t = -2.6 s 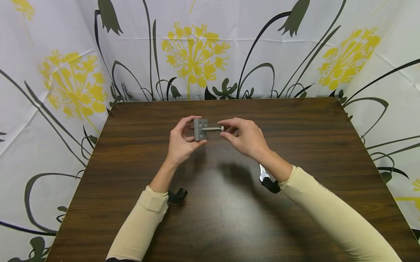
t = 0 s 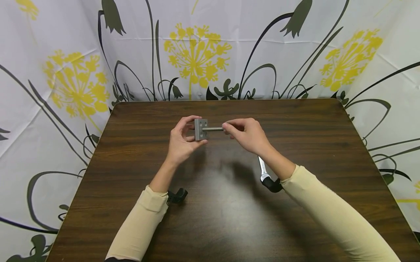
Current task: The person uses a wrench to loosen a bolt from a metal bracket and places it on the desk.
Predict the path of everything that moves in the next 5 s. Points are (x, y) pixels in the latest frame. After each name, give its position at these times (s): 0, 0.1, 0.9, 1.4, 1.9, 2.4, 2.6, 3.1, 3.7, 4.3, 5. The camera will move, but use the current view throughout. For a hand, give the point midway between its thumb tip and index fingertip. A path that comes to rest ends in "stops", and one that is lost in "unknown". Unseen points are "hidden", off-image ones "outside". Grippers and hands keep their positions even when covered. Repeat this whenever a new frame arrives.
gray square metal bracket: (201, 130) (201, 130) (200, 129) (199, 128) (201, 130) (200, 130) (200, 130) (200, 129) (200, 131) (207, 145) (211, 154)
silver hex bolt: (214, 129) (215, 129) (213, 129) (213, 128) (214, 129) (214, 129) (214, 129) (218, 133) (230, 137) (240, 144) (238, 150)
left hand: (196, 131) (196, 131) (195, 130) (195, 130) (196, 130) (195, 131) (195, 131) (195, 130) (194, 132) (201, 146) (203, 153)
right hand: (214, 127) (214, 129) (213, 128) (213, 127) (214, 129) (213, 129) (214, 129) (215, 132) (224, 134) (232, 144) (228, 162)

